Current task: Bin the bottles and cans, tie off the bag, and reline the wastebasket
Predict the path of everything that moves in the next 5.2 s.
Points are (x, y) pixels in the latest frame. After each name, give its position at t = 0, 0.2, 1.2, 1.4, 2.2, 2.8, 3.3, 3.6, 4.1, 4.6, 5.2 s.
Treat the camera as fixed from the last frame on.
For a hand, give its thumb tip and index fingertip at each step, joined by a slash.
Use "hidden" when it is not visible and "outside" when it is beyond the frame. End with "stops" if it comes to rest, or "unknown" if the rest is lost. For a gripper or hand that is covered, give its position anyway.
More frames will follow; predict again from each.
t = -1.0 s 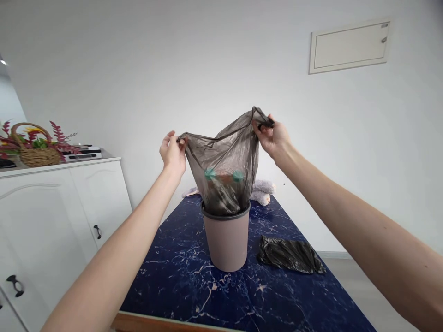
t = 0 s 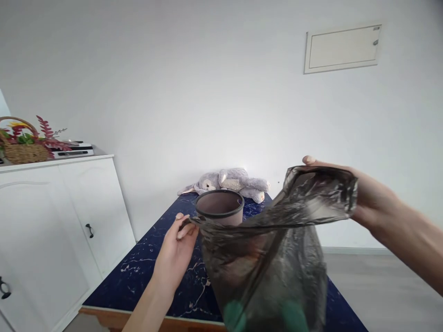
black trash bag filled with bottles and cans: (267, 267) (237, 254) (250, 288) (250, 289) (246, 286) (261, 293) (249, 297) (256, 299) (245, 301) (241, 315) (238, 318)
left hand: (184, 218)/(178, 219) (174, 208)/(167, 210) (181, 229)/(177, 227) (225, 254)/(210, 218) (238, 225)/(239, 225) (152, 262)/(158, 252) unknown

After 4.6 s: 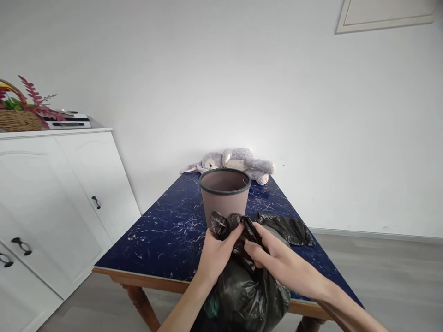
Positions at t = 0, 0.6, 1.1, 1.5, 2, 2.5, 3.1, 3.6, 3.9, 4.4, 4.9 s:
black trash bag filled with bottles and cans: (246, 286) (244, 289) (197, 273) (239, 286) (243, 294) (241, 288) (238, 290) (237, 287) (237, 280) stops
left hand: (246, 225)/(244, 225) (239, 234)/(241, 249) (253, 275)/(262, 250) (242, 274)/(230, 227) (243, 273)/(245, 255) (239, 249)/(242, 243) (235, 246)/(228, 265) (239, 224)/(250, 228) (229, 222)/(238, 228) (210, 227)/(215, 231) (203, 233)/(212, 232)
right hand: (243, 243)/(237, 231) (237, 257)/(237, 240) (230, 247)/(219, 237) (241, 228)/(232, 225) (238, 232)/(252, 250) (242, 237)/(246, 250) (266, 242)/(249, 237) (262, 241)/(242, 241) (273, 265)/(247, 256) (283, 299)/(267, 286) (244, 274)/(243, 273)

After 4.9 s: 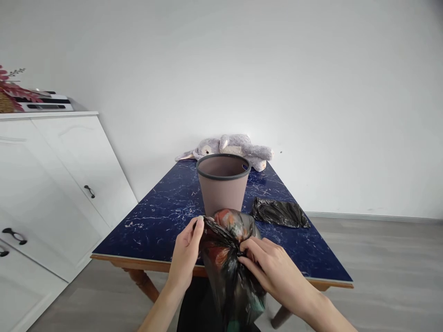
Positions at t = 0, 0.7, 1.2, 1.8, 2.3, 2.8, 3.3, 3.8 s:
black trash bag filled with bottles and cans: (233, 263) (282, 183) (268, 183) (271, 181) stops
empty black bin liner: (280, 213) (280, 213) (280, 213) (280, 213) (279, 214) (275, 222) (265, 234) (269, 235)
left hand: (200, 219)/(209, 218) (197, 224)/(201, 230) (198, 226)/(201, 233) (200, 228)/(202, 235) (202, 227)/(202, 233) (202, 227)/(202, 234) (205, 226)/(203, 234) (238, 236)/(231, 248)
right hand: (243, 257)/(241, 256) (293, 166)/(296, 168) (267, 173)/(267, 174) (273, 225)/(274, 221) (276, 227)/(277, 227) (276, 229)/(277, 233) (292, 237)/(280, 231) (297, 241)/(284, 232)

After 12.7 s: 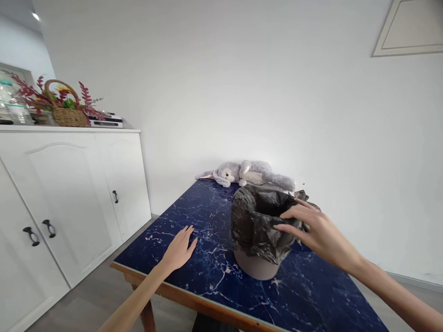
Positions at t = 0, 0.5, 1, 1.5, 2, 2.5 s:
empty black bin liner: (264, 219) (305, 228) (359, 239) (369, 237) stops
mauve plastic wastebasket: (259, 249) (299, 259) (342, 271) (346, 270) stops
left hand: (197, 239)/(196, 228) (197, 238)/(196, 229) (197, 237)/(196, 229) (206, 248)/(204, 235) (211, 253)/(211, 238) (210, 251)/(210, 239)

